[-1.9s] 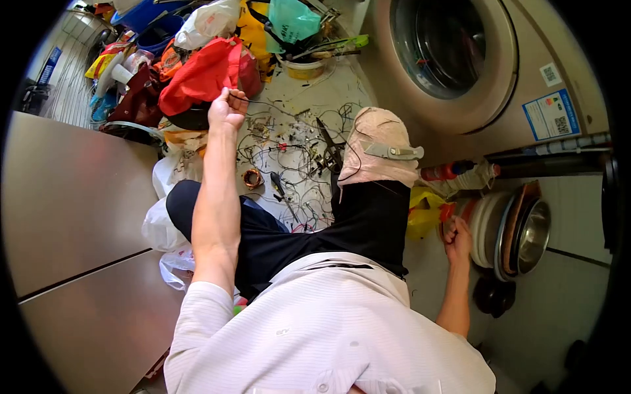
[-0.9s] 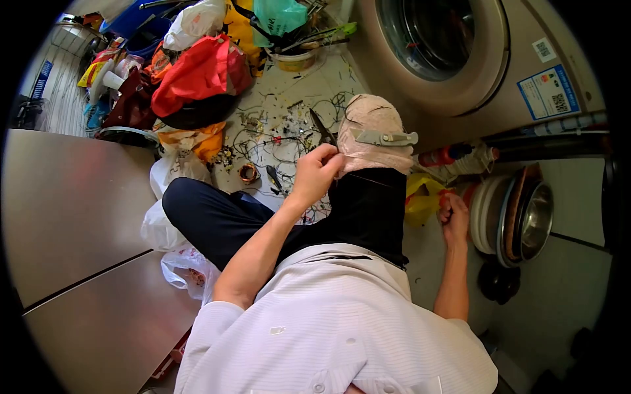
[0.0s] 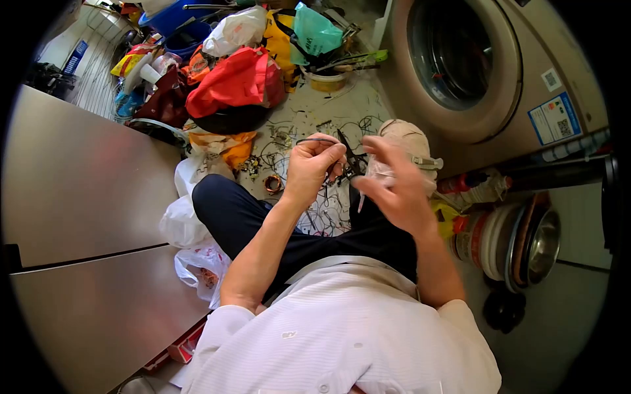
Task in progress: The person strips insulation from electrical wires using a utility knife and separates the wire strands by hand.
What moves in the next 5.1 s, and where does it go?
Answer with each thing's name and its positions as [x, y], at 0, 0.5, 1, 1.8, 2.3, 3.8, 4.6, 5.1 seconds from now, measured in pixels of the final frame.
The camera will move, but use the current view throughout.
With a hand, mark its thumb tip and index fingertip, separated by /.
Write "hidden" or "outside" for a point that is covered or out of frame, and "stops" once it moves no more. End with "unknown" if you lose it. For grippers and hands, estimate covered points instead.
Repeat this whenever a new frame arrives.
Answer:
thin black electrical wire: [320, 141] [300, 144] [300, 142] [296, 147] [252, 117] [292, 151] [294, 149] [313, 155]
left hand: [342, 147]/[342, 149] [305, 139]/[311, 145] [290, 124]/[295, 127] [195, 90]/[201, 90] [212, 55]/[221, 55] [282, 140]/[293, 146] [287, 157]/[284, 158] [302, 180]/[306, 193]
right hand: [363, 173]/[370, 142] [323, 162]/[310, 161] [316, 137]/[304, 146] [465, 233]/[459, 235] [449, 229]/[448, 234] [294, 149]/[291, 158] [322, 116]/[309, 123] [342, 104]/[332, 109]

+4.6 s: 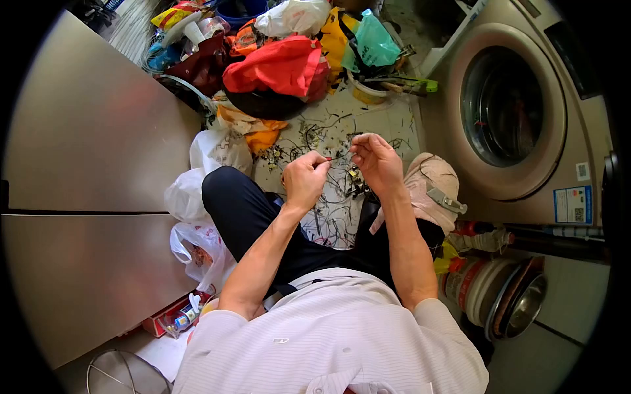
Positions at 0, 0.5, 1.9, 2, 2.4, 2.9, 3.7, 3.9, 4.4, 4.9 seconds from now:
thin black electrical wire: [337, 159] [354, 170] [375, 160] [376, 162] [367, 162] [348, 147] [347, 152] [352, 153] [329, 136] [304, 137]
left hand: [327, 164]/[324, 163] [336, 191]/[336, 204] [362, 165]/[370, 174] [369, 165]/[375, 173] [367, 177]/[371, 182] [341, 155]/[341, 154] [338, 156]/[342, 154] [342, 165]/[345, 162] [274, 142]/[277, 140] [268, 141]/[271, 136]
right hand: [375, 135]/[361, 138] [395, 128]/[386, 131] [405, 131]/[400, 144] [406, 132]/[400, 146] [397, 136]/[390, 148] [379, 136]/[372, 147] [355, 140]/[357, 141] [365, 134]/[367, 127] [371, 128]/[373, 118] [381, 129]/[385, 122]

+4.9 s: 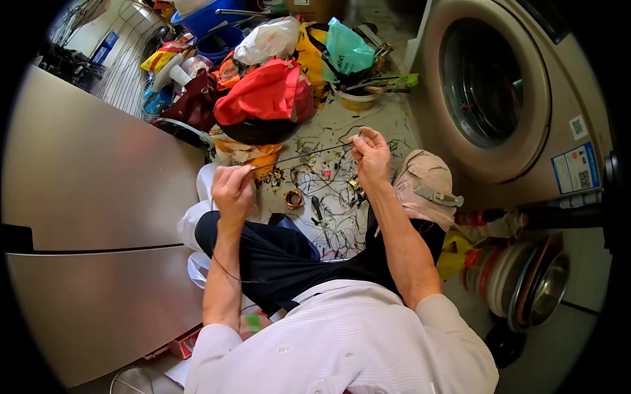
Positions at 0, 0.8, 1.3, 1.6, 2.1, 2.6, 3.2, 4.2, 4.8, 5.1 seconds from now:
thin black electrical wire: [281, 161] [321, 163] [313, 147] [305, 151] [305, 150] [303, 151] [318, 159] [321, 160] [323, 145] [324, 141]
left hand: [249, 171]/[249, 166] [316, 143]/[332, 145] [295, 133]/[300, 135] [287, 132]/[291, 133] [286, 126]/[292, 129] [288, 128]/[298, 128] [318, 170]/[321, 163] [317, 161]/[320, 167] [318, 166]/[316, 167] [318, 163]/[318, 158]
right hand: [357, 137]/[360, 129] [326, 165]/[320, 155] [336, 142]/[330, 139] [325, 158]/[322, 157] [313, 167]/[310, 169] [314, 170]/[312, 168] [322, 157]/[322, 159] [328, 155]/[329, 156] stops

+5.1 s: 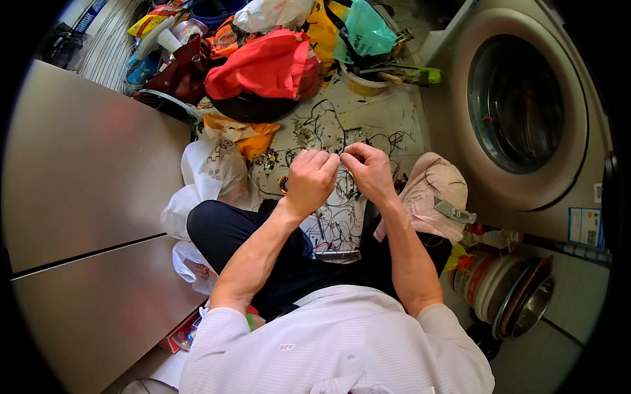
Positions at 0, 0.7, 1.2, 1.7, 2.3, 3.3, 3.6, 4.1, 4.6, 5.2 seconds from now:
thin black electrical wire: [344, 139] [334, 148] [320, 150] [311, 148] [291, 156] [264, 141] [255, 142] [260, 141] [265, 141] [281, 151]
left hand: [334, 164]/[336, 159] [325, 146]/[336, 140] [308, 136]/[316, 142] [292, 124]/[304, 125] [250, 100]/[256, 102] [212, 78]/[220, 75] [206, 77]/[214, 73] [216, 74]/[225, 70] [231, 75]/[250, 76] [261, 87]/[277, 88]
right hand: [345, 155]/[346, 156] [339, 163]/[339, 165] [327, 163]/[330, 164] [320, 167]/[321, 169] [356, 243]/[355, 240] [318, 242]/[321, 239] [321, 252]/[324, 242] [303, 200]/[298, 167] [278, 181]/[291, 179] [296, 180]/[312, 180]

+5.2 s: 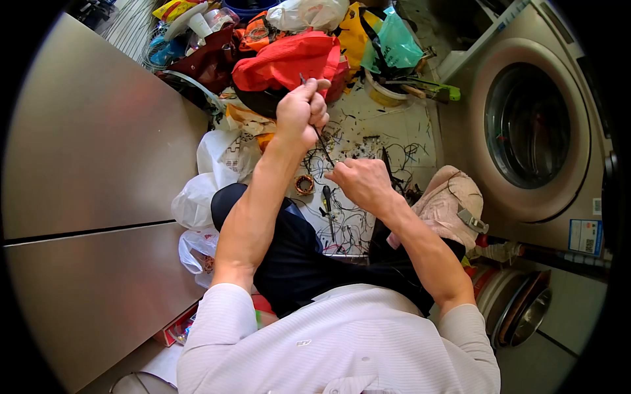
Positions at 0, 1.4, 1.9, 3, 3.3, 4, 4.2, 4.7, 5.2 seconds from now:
thin black electrical wire: [322, 145] [310, 111] [299, 110] [339, 130] [348, 137] [357, 131] [363, 126] [369, 133] [361, 134]
left hand: [311, 80]/[326, 83] [267, 70]/[278, 71] [247, 68]/[254, 67] [306, 77]/[354, 103] [348, 105]/[361, 115] [349, 114]/[357, 124] [351, 116]/[357, 129] [358, 121]/[359, 133] [347, 111]/[350, 125]
right hand: [331, 175]/[347, 177] [410, 165]/[404, 182] [402, 154]/[393, 163] [329, 156]/[331, 159] [341, 162]/[346, 166] [370, 144]/[368, 139] [384, 129]/[377, 125] [399, 127]/[384, 128] [381, 145]/[373, 153]

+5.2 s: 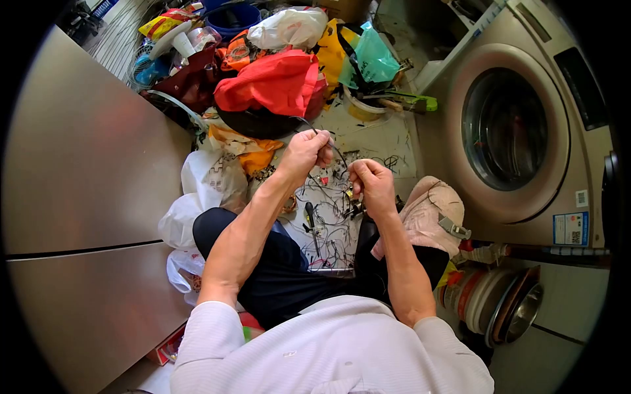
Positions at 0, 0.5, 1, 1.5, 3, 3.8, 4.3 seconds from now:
thin black electrical wire: [338, 152] [331, 138] [325, 135] hidden [344, 150] [354, 162] [352, 170]
left hand: [324, 130]/[327, 143] [314, 120]/[320, 130] [319, 125]/[324, 135] [297, 133]/[304, 140] [338, 129]/[340, 140] [357, 155]/[357, 161] [349, 156]/[355, 165]
right hand: [358, 162]/[350, 170] [389, 141]/[381, 139] [280, 129]/[268, 121] [161, 306]/[144, 305] [349, 161]/[356, 150] [360, 166]/[361, 167] [364, 161]/[361, 165]

